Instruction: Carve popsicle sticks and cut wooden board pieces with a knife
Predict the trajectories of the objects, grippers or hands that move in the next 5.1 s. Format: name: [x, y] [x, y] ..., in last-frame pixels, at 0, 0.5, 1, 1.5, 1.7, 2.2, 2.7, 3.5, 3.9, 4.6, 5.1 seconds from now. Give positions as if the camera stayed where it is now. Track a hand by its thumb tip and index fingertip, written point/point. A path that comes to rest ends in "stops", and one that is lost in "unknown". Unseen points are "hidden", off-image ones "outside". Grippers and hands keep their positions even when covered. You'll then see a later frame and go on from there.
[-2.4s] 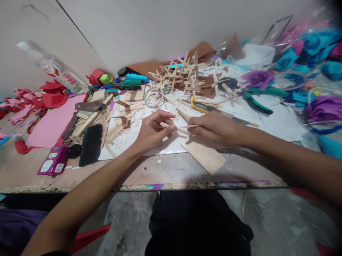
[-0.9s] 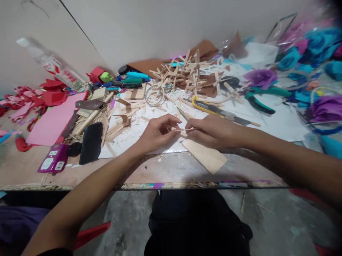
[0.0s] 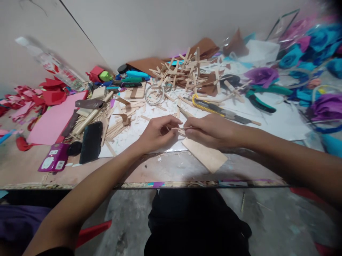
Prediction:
wooden popsicle stick: [178, 131] [180, 131] [177, 131] [179, 131] [179, 131] [180, 131] [179, 129] [173, 128] [177, 128] [179, 124] [181, 124]
thin wooden popsicle stick: [185, 129] [182, 140] [184, 133] [185, 133] [185, 133] [185, 134] [184, 132] [185, 126] [184, 124] [185, 120] [185, 118]
right hand: [187, 134]/[188, 134] [188, 143]/[196, 146] [188, 138]/[180, 135] [186, 136]/[188, 136] [186, 136]/[191, 139] [186, 137]/[192, 140] [186, 133]/[194, 137] [189, 126]/[193, 129] [191, 125]/[195, 126] [193, 123]/[197, 126] [190, 121]/[189, 123]

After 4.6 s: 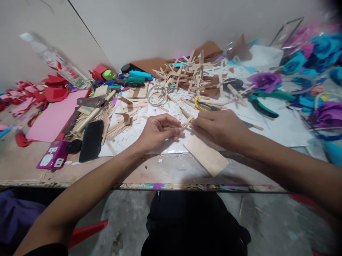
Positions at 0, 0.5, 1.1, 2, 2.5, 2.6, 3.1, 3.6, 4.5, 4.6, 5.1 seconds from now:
wooden popsicle stick: [181, 126] [183, 126] [177, 128] [179, 133] [176, 132] [176, 131] [166, 122] [172, 128] [170, 117] [175, 121] [174, 129]
thin wooden popsicle stick: [188, 122] [187, 120] [181, 128] [188, 131] [188, 130] [188, 130] [185, 124] [189, 129] [191, 122] [190, 126] [189, 129]
left hand: [182, 131]/[178, 126] [185, 132]/[181, 128] [182, 131]/[179, 123] [182, 135]/[185, 130] [185, 135]/[184, 132] [184, 134]/[183, 132] [173, 124]/[174, 124] [179, 130]/[180, 131] [171, 120]/[172, 119] [175, 124]/[178, 122] [175, 130]/[182, 130]
right hand: [195, 125]/[199, 129] [192, 124]/[191, 125] [189, 129]/[188, 128] [191, 134]/[193, 136] [191, 133]/[193, 133] [191, 134]/[192, 133] [191, 130]/[186, 128] [191, 133]/[190, 133] [194, 127]/[195, 130] [192, 130]/[192, 132] [192, 132]/[192, 136]

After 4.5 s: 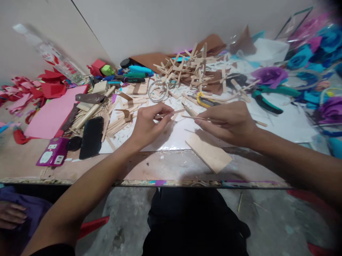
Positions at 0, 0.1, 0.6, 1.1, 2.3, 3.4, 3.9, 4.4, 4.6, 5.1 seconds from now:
wooden popsicle stick: [172, 113] [178, 116] [177, 125] [181, 127] [183, 132] stops
thin wooden popsicle stick: [194, 118] [193, 121] [192, 125] [192, 126] [192, 129] stops
left hand: [173, 116]/[174, 114] [177, 121]/[180, 118] [178, 126]/[185, 126] [178, 127]/[184, 127] [187, 133]/[184, 133] [187, 133]/[183, 135] [187, 135]/[184, 135] stops
right hand: [197, 123]/[198, 126] [195, 125]/[195, 128] [195, 128]/[195, 132] [193, 129]/[195, 134] [192, 132]/[192, 136] [190, 142]/[197, 137] [190, 140]/[192, 136] [190, 138]/[192, 133] [191, 136]/[193, 132] [193, 133]/[194, 131]

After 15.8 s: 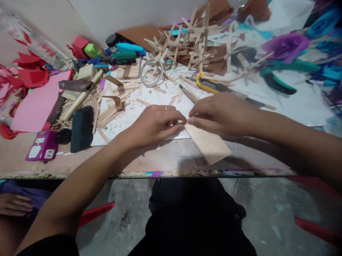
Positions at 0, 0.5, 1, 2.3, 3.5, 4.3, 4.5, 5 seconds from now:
wooden popsicle stick: [183, 122] [183, 122] [183, 122] [183, 122] [181, 123] [180, 123] [182, 120] [187, 102]
left hand: [183, 126]/[185, 125] [183, 126]/[184, 125] [183, 127]/[185, 126] [183, 126]/[184, 126] [184, 126]/[183, 125] [182, 125]/[183, 126] [179, 123]/[182, 124] [171, 111]/[173, 112]
right hand: [192, 122]/[191, 122] [191, 122]/[192, 122] [192, 122]/[192, 122] [192, 123]/[191, 122] [191, 123]/[198, 124] [190, 122]/[199, 123] [191, 118]/[194, 118] [198, 110]/[208, 110]

